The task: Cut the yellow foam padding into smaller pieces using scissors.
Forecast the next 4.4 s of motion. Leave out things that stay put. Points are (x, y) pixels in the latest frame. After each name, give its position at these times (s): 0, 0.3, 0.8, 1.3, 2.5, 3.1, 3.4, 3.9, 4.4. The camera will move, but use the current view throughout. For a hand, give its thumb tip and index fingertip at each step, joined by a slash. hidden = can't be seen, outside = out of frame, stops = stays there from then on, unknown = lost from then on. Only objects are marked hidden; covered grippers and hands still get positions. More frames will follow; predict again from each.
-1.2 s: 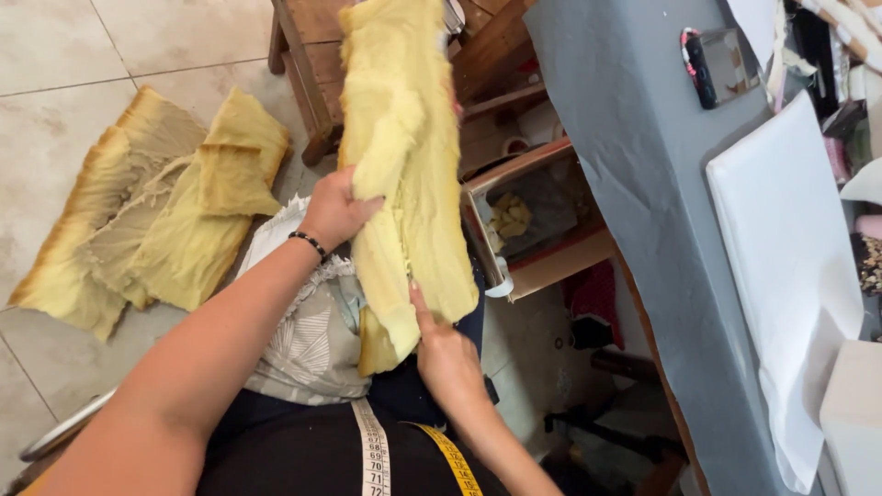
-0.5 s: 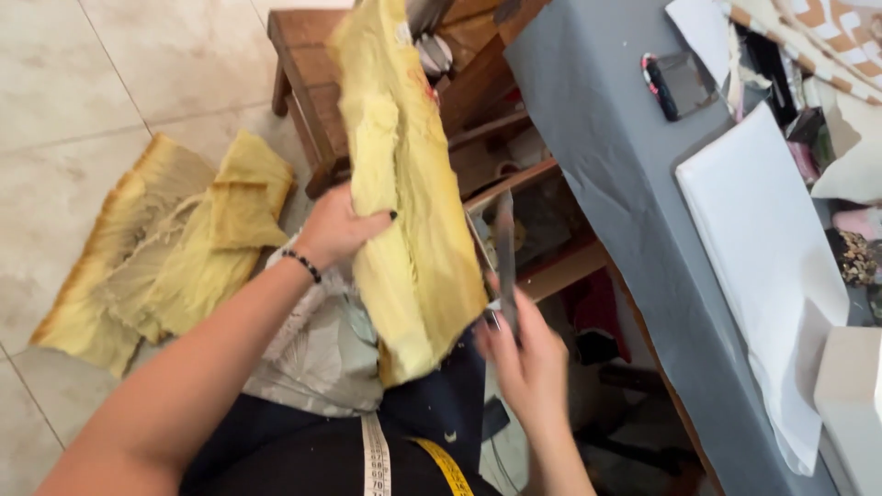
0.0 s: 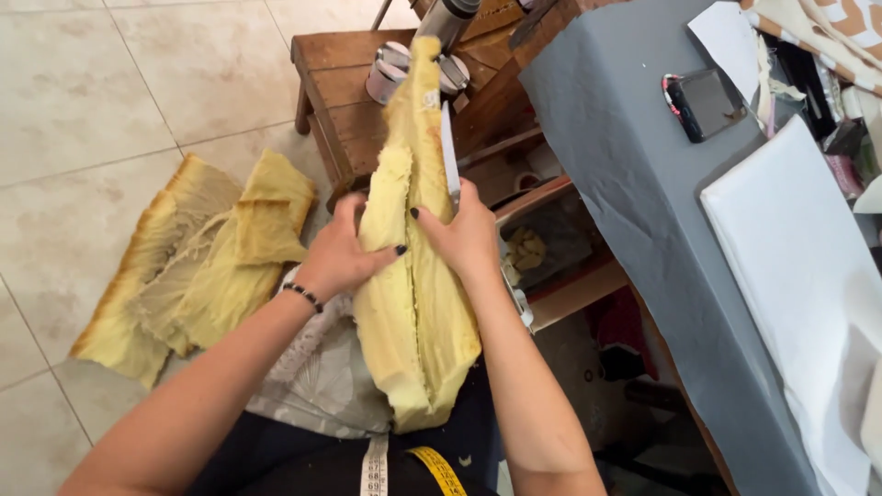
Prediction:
long yellow foam padding: (416, 248) (416, 238) (405, 263) (399, 264) (400, 265) (399, 271) (396, 265) stops
knife with silver blade: (452, 168) (457, 173) (449, 182) (406, 232) (400, 175) (397, 193) (415, 186) (373, 198) (386, 254)
left hand: (403, 250)/(365, 207) (410, 208)/(367, 180) (395, 225)/(383, 207) (388, 237)/(384, 212) (381, 241)/(380, 216) (393, 219)/(359, 212) (390, 207)/(367, 203) (365, 229)/(365, 221) (361, 236)/(360, 231)
right hand: (412, 214)/(455, 177) (431, 212)/(451, 187) (441, 215)/(448, 186) (415, 256)/(408, 217) (396, 205)/(400, 189) (382, 232)/(391, 197) (393, 225)/(411, 190) (400, 229)/(384, 199) (398, 298)/(388, 251)

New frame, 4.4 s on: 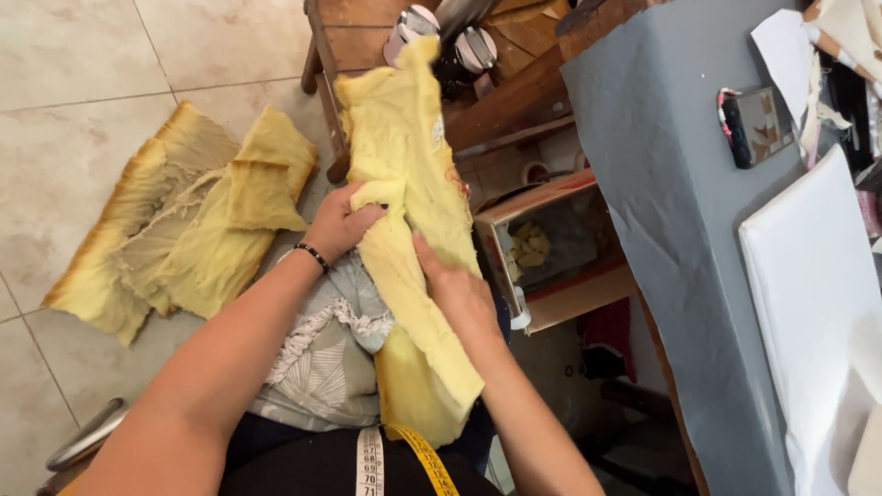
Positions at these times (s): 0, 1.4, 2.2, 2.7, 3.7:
long yellow foam padding: (408, 241) (469, 220) (455, 226) (469, 226) (469, 256)
knife with silver blade: (412, 229) (546, 244) (529, 265) (502, 275) (487, 413)
left hand: (383, 204)/(381, 198) (458, 226)/(430, 152) (396, 329)/(432, 314) (466, 305)/(455, 309) (456, 293)/(451, 295)
right hand: (420, 276)/(413, 226) (522, 281)/(524, 251) (500, 296)/(516, 264) (510, 314)/(505, 274) (505, 467)/(492, 422)

